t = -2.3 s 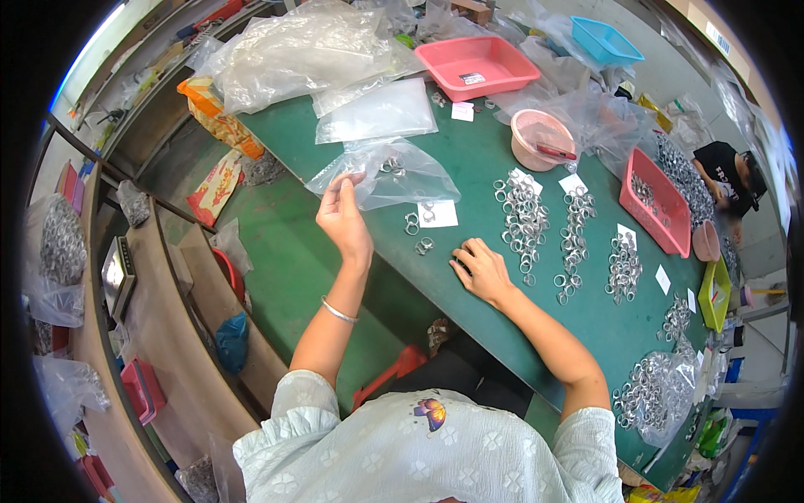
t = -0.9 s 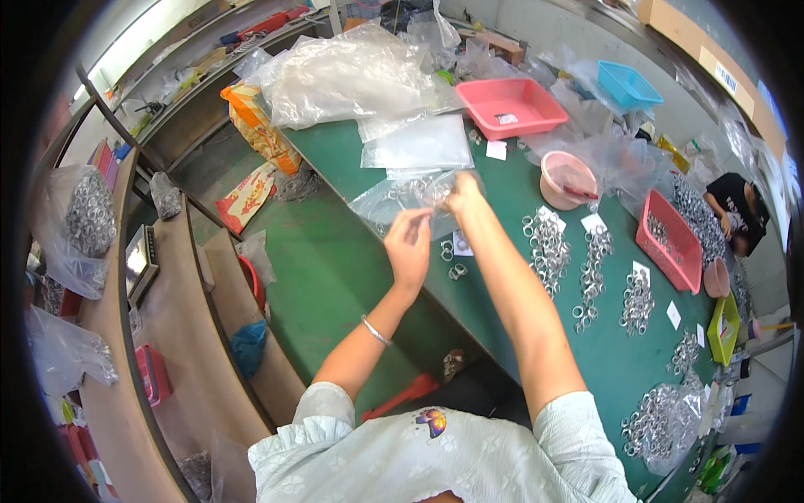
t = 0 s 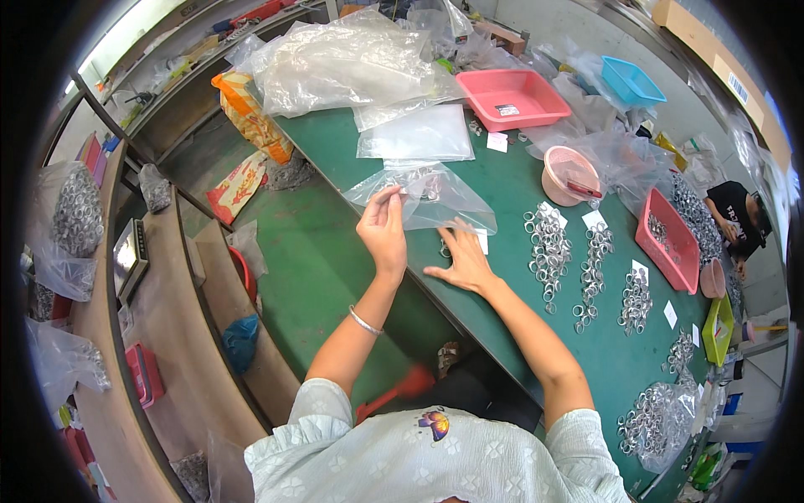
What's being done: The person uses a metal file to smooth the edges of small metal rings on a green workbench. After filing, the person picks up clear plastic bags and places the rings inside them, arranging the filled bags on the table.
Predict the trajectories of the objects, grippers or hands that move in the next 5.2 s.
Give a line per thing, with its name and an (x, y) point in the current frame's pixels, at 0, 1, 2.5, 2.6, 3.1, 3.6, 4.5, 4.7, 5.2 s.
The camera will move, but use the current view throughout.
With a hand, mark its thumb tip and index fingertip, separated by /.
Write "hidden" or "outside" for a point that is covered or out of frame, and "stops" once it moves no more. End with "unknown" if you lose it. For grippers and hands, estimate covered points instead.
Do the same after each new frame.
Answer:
clear plastic zip bag: (422, 199) (426, 199) hidden (428, 200) (422, 198) (415, 200) (431, 193) (435, 180) (420, 124)
white paper label marked 8: (480, 241) (480, 241) (485, 266) (488, 267) (480, 265) stops
handful of metal rings: (447, 249) (440, 264) hidden hidden (468, 229) (453, 214) (440, 191) (438, 188) (425, 165)
right hand: (427, 270)/(439, 227) (432, 263)/(442, 259) (434, 263)/(446, 259) (437, 259)/(449, 257) (466, 203)/(462, 217) (457, 199)/(447, 198) (464, 258)/(485, 227) (473, 187)/(475, 188) (482, 99)/(477, 109)

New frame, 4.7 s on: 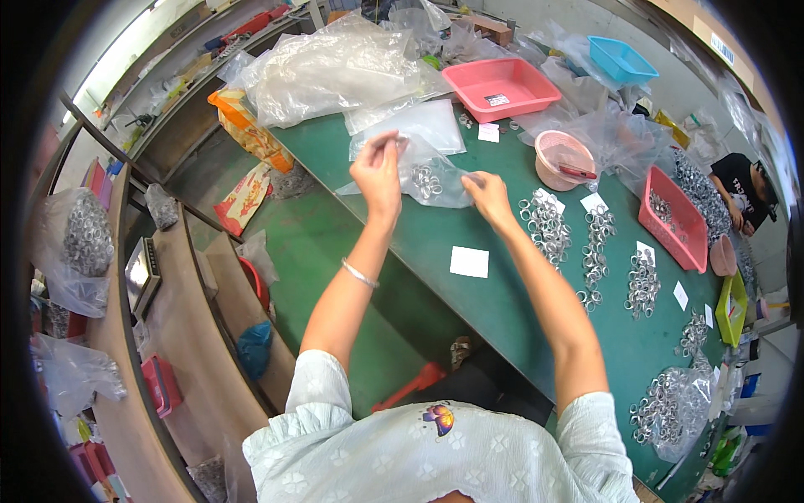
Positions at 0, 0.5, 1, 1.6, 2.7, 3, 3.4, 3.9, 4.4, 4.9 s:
clear plastic zip bag: (421, 176) (400, 123) (418, 131) (440, 207) stops
handful of metal rings: (427, 184) (411, 163) (421, 164) (442, 171) stops
left hand: (392, 141)/(395, 132) (348, 62)/(342, 52) (370, 86)/(364, 76) (402, 187)/(350, 166) (449, 272)/(472, 251) (520, 337)/(537, 330) (523, 327)/(533, 317) (515, 333)/(525, 322) (527, 332)/(535, 323) (528, 333)/(537, 324)
right hand: (461, 179)/(465, 180) (458, 91)/(455, 102) (470, 112)/(465, 123) (470, 237)/(482, 218) (561, 344)/(572, 326) (680, 374)/(685, 365) unknown

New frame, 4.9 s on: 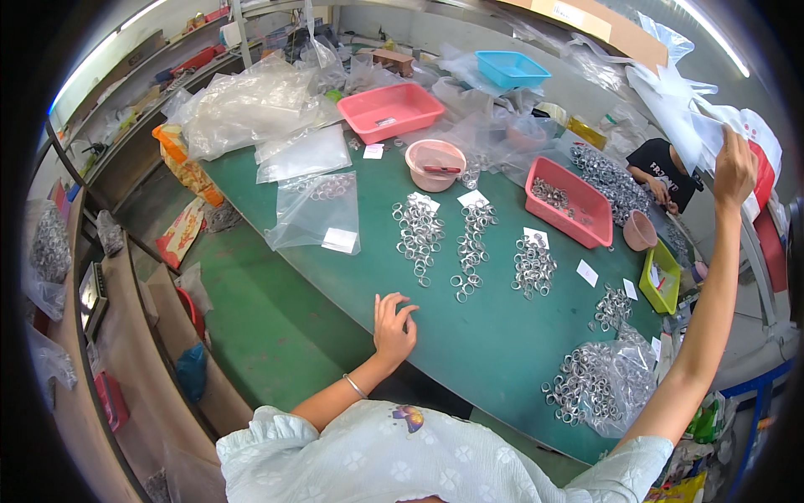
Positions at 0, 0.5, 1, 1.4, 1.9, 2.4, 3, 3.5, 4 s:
clear plastic zip bag: (685, 119) (730, 136) (680, 255) (516, 370) (450, 404) (456, 391) (458, 368) (391, 318) (357, 310)
left hand: (409, 319)/(415, 309) (408, 315)/(414, 306) (459, 344)/(442, 290) (470, 389)/(445, 328) (388, 388)/(406, 357) (403, 365)/(427, 347) (393, 346)/(397, 345) (342, 273)/(341, 264) (420, 370)/(404, 332)
right hand: (729, 139)/(726, 124) (771, 144)/(773, 145) (734, 189)/(727, 185) (576, 338)/(583, 344) (473, 371)/(482, 374) (487, 373)/(478, 384) (526, 348)/(523, 357) (471, 341)/(469, 341) (415, 310)/(423, 330)

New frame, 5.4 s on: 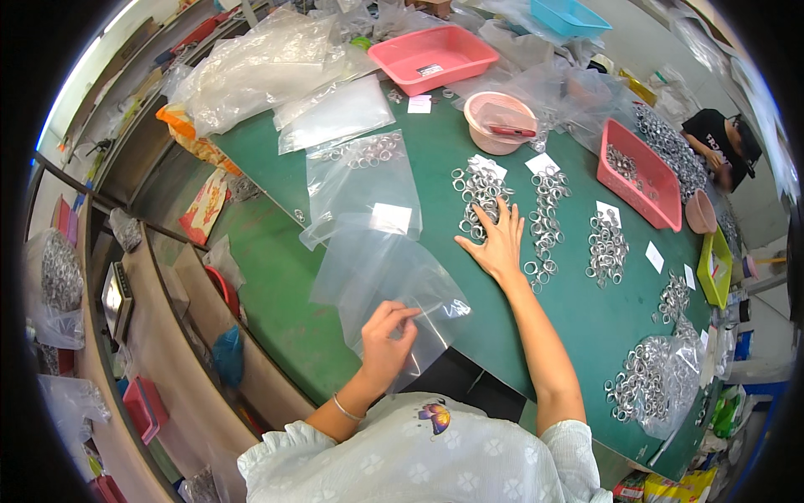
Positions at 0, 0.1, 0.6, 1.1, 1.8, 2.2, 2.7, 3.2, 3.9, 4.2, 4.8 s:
clear plastic zip bag: (387, 287) (388, 296) (402, 323) (403, 335) (406, 307) (423, 325) (421, 321) (438, 313) (441, 320) (444, 319) (438, 313)
handful of metal rings: (484, 219) (481, 223) (483, 223) (491, 226) (517, 262) (479, 315) (417, 306) (408, 303) (411, 305) (411, 309) (423, 307)
handful of metal rings: hidden hidden (466, 228) (466, 228) (466, 228) (466, 228) (466, 228) (474, 220) (472, 223) (490, 229) (450, 311)
left hand: (410, 323)/(418, 311) (417, 341)/(427, 330) (422, 366)/(431, 358) (414, 370)/(421, 358) (449, 299)/(453, 287) (472, 325)/(482, 305) (399, 280)/(417, 260) (383, 281)/(401, 259) (389, 287)/(404, 265) (404, 286)/(421, 263) (446, 293)/(462, 275)
right hand: (460, 242)/(478, 207) (461, 242)/(475, 216) (470, 233)/(471, 224) (487, 220)/(491, 214) (515, 236)/(507, 236) (470, 282)/(463, 288) (448, 296)/(434, 269) (443, 248)/(471, 201) (457, 232)/(461, 231) (478, 221)/(480, 220) (439, 314)/(433, 300)

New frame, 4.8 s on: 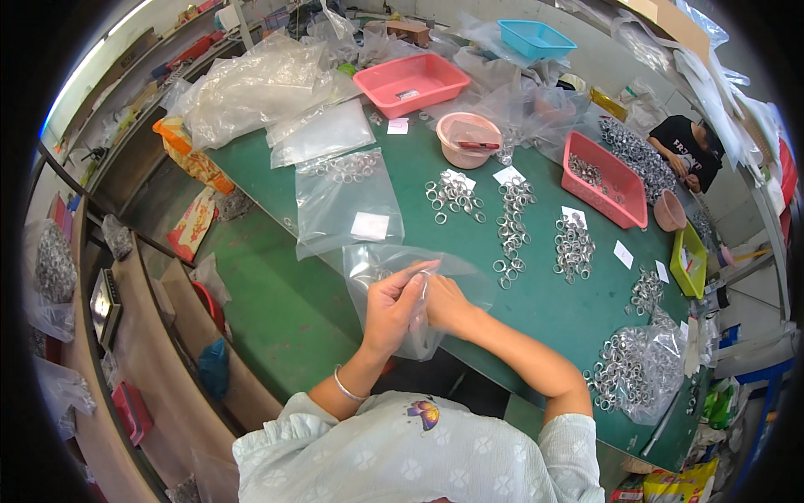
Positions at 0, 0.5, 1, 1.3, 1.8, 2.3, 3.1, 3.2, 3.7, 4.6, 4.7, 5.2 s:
clear plastic zip bag: (412, 297) (421, 290) (423, 289) (422, 290) (423, 291) (424, 291) (406, 292) (413, 290) (421, 286) (427, 287) stops
handful of metal rings: (399, 292) (408, 291) (410, 287) (409, 288) (411, 288) (407, 288) (410, 282) (410, 281) (412, 272) hidden hidden hidden
handful of metal rings: (454, 195) (453, 188) (447, 193) (446, 203) (446, 211) (469, 206) (413, 284) hidden hidden hidden hidden hidden
left hand: (418, 278)/(433, 263) (395, 276)/(408, 259) (396, 282)/(411, 264) (395, 280)/(410, 264) (396, 277)/(410, 262) (399, 274)/(412, 257) (399, 270)/(412, 253) (393, 270)/(407, 252) (397, 271)/(411, 254) stops
right hand: (415, 307)/(409, 295) (444, 196)/(465, 173) (422, 207)/(438, 183) (436, 206)/(440, 194) (428, 215)/(435, 211) (468, 173)/(466, 183) (418, 292)/(415, 288) (479, 278)/(461, 275) (435, 236)/(461, 204) (483, 201)/(467, 216) (496, 205)/(468, 227) (482, 247)/(468, 242)

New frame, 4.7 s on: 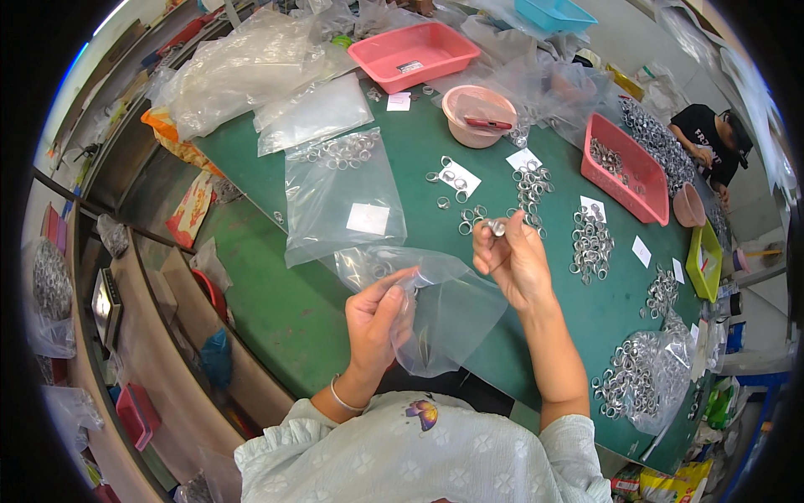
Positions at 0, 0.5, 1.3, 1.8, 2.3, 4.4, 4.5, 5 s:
small bunch of metal rings: (470, 220) (470, 220) (468, 217) (447, 212) (445, 200) (446, 176) (447, 172) (446, 159)
right hand: (516, 208)/(481, 232) (497, 264)/(480, 256) (452, 225)/(476, 193) (440, 219)/(449, 203) (444, 207)/(450, 191) (443, 179)/(453, 177) (438, 173)/(446, 173) (440, 162)/(449, 159)

